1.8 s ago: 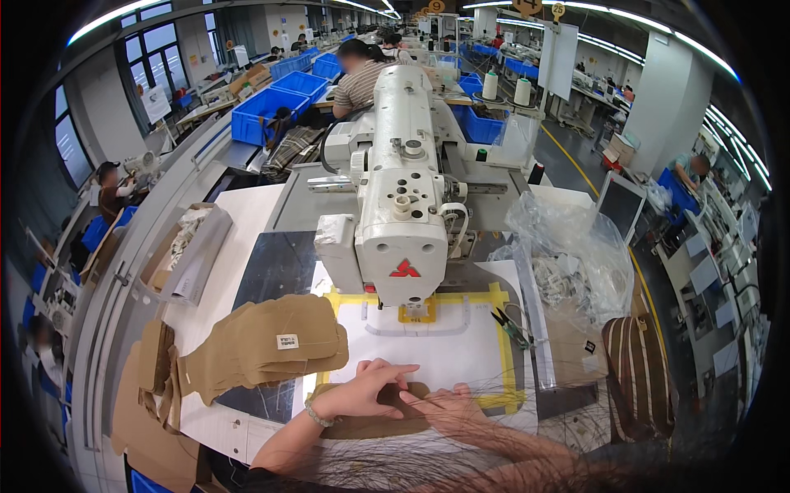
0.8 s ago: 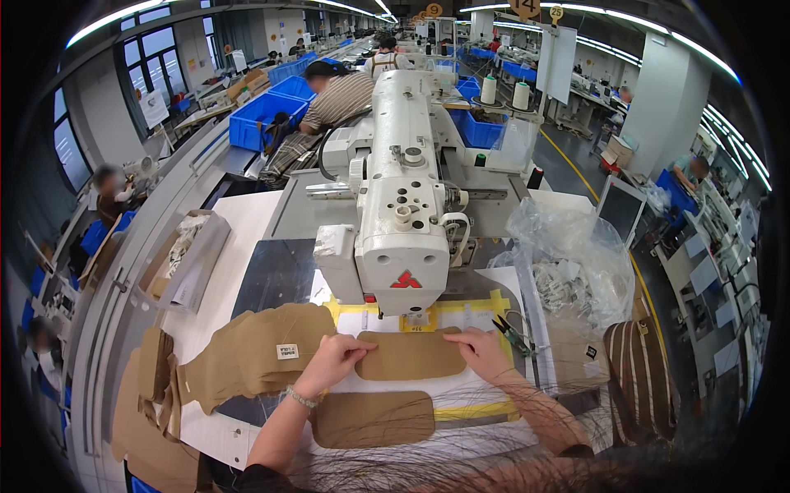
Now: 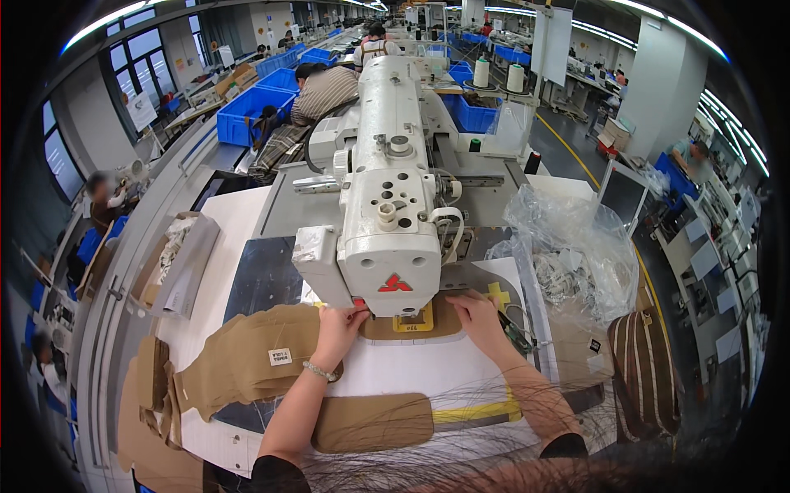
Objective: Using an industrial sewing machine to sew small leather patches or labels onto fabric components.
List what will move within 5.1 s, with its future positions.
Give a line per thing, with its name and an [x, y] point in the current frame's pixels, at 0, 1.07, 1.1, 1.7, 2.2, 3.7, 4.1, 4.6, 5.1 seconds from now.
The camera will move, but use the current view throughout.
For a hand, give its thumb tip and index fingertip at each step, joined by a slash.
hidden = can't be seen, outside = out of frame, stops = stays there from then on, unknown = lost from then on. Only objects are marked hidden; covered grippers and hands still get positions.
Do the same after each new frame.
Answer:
small white printed label: [595, 345] [595, 345] [595, 345] [595, 345] [595, 345] hidden [518, 338] [413, 351] [419, 335]
left hand: [368, 313]/[367, 309] [380, 361]/[377, 330] unknown
right hand: [458, 305]/[450, 300] [457, 353]/[459, 330] [457, 353]/[459, 330] [456, 352]/[459, 327] [456, 352]/[459, 327] [586, 346]/[586, 338] [515, 351]/[518, 343] [422, 352]/[418, 342] [422, 334]/[419, 325]

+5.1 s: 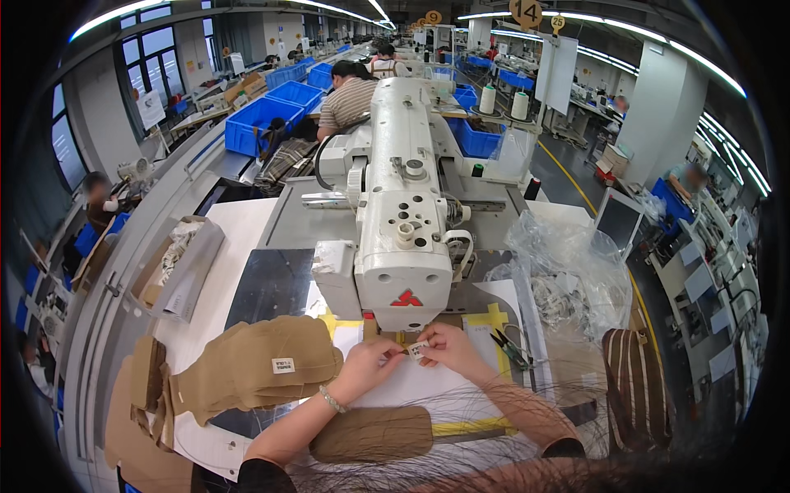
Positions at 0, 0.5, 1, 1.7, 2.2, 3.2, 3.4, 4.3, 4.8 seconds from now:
left hand: [400, 358]/[398, 354] [403, 371]/[412, 343] [402, 371]/[410, 343] [399, 374]/[407, 343] [394, 372]/[399, 339] [380, 365]/[378, 343] [378, 364]/[377, 343] [393, 362]/[401, 336] [392, 363]/[401, 339]
right hand: [421, 350]/[418, 342] [413, 331]/[415, 328] [420, 333]/[422, 332] [430, 352]/[415, 343] [434, 353]/[413, 341] [432, 352]/[413, 341] [432, 347]/[414, 336] [431, 358]/[426, 349] [425, 364]/[419, 353]

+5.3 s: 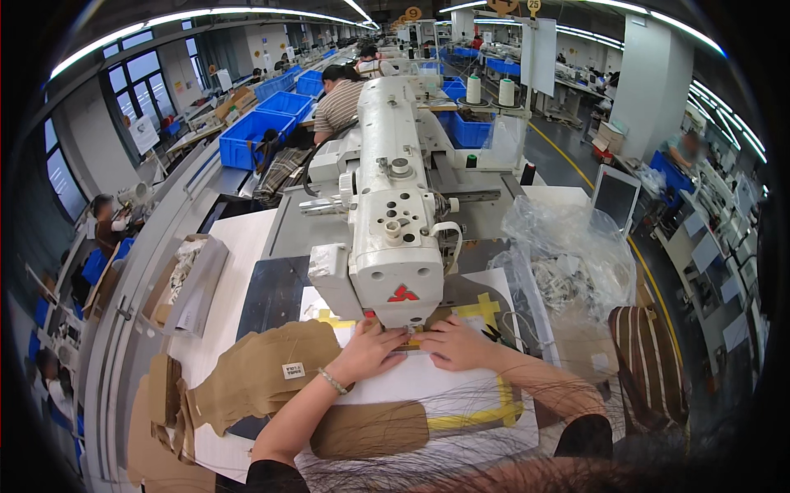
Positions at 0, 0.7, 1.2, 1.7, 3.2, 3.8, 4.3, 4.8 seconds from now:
brown rounded fabric piece: [411, 339] [406, 327] [409, 325] [420, 327] [337, 356] [317, 366] [304, 370] [302, 369]
small white printed label: hidden hidden [408, 325] [418, 325] [334, 359] [312, 368] [294, 369] [294, 370]
green-handled thread snips: [495, 335] [495, 335] hidden hidden [405, 361] [400, 341] [510, 343] [512, 344]
left hand: [399, 359]/[406, 338] [398, 348]/[404, 330] [376, 343]/[371, 323] [389, 337]/[379, 324] [298, 378]/[287, 365] [280, 376]/[276, 370] [287, 376]/[271, 353] [457, 381]/[468, 369]
right hand: [433, 358]/[427, 349] [437, 345]/[437, 341] [451, 337]/[447, 333] [458, 332]/[456, 331] [412, 362]/[411, 345] [405, 348]/[403, 336] [503, 353]/[508, 332] [496, 363]/[498, 354]

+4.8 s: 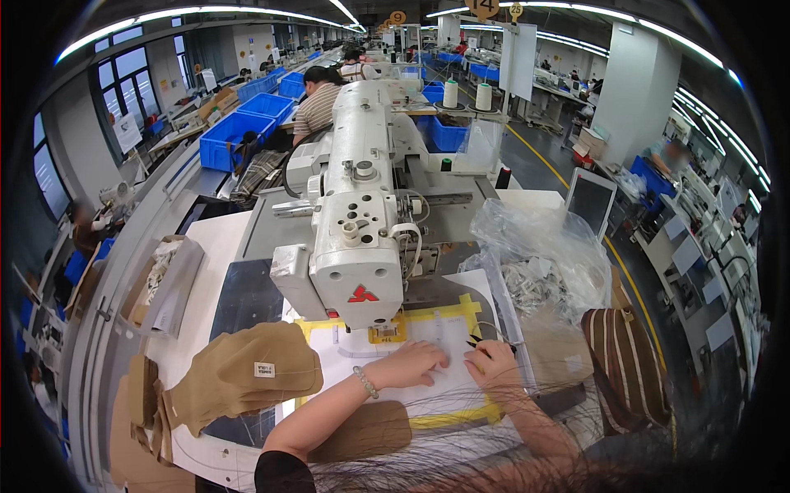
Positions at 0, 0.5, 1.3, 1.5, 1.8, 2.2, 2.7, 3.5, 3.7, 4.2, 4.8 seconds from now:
left hand: [428, 383]/[439, 371] [426, 378]/[429, 354] [381, 371]/[389, 352] [381, 375]/[391, 348] [384, 378]/[392, 345] [385, 378]/[392, 346] [384, 375]/[392, 346] [385, 427]/[386, 398] [384, 430]/[389, 403] [376, 418]/[387, 401] [398, 422]/[394, 408]
right hand: [468, 365]/[469, 357] [434, 372]/[440, 355] [417, 360]/[409, 350] [416, 362]/[405, 348] [416, 362]/[403, 348] [418, 363]/[403, 349] [420, 367]/[404, 347] [427, 425]/[417, 406] [420, 447]/[408, 422] [411, 439]/[409, 402] [422, 424]/[405, 402]

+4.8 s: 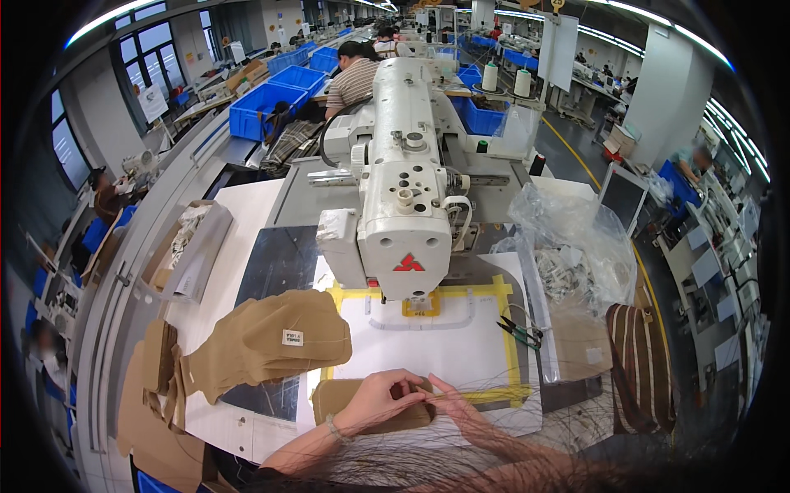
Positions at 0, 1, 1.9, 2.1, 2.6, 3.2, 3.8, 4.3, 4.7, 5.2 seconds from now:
brown rounded fabric piece: [373, 405] [374, 405] [389, 396] [412, 353] [420, 304] stops
left hand: [422, 398]/[420, 384] [423, 401]/[424, 364] [355, 409]/[360, 395] [367, 359]/[374, 348] [377, 298]/[378, 293] [379, 304]/[377, 297] [387, 355]/[386, 321] stops
right hand: [446, 402]/[430, 379] [425, 416]/[435, 375] [447, 392]/[434, 382] [463, 353]/[453, 345] [465, 299]/[458, 288] [462, 306]/[457, 296] [460, 343]/[462, 322] stops

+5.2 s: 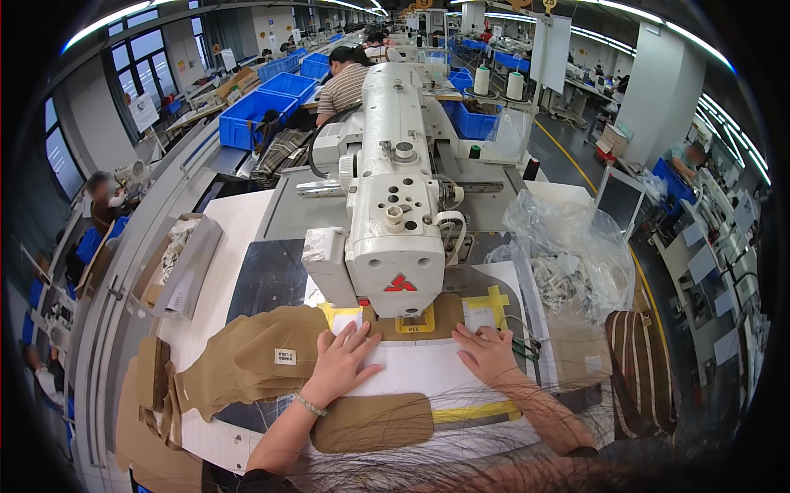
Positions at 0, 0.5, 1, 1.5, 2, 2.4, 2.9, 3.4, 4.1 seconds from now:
small bunch of white printed labels: hidden hidden hidden hidden [560, 311] [444, 367] [427, 380] [425, 378] [432, 373]
small white printed label: hidden hidden hidden hidden hidden hidden hidden [434, 368] [418, 328]
left hand: [380, 367]/[376, 336] [378, 367]/[375, 337] [376, 365]/[374, 335] [375, 365]/[372, 335] [374, 366]/[373, 336] [409, 377]/[420, 350] [403, 393]/[414, 378] [397, 383]/[404, 368] [393, 364]/[400, 344]
right hand: [461, 355]/[458, 336] [464, 356]/[463, 340] [570, 338]/[572, 325] [550, 307]/[546, 293] [565, 312]/[562, 309] [447, 367]/[448, 367] [432, 375]/[428, 352] [441, 382]/[444, 366] [424, 334]/[419, 326]

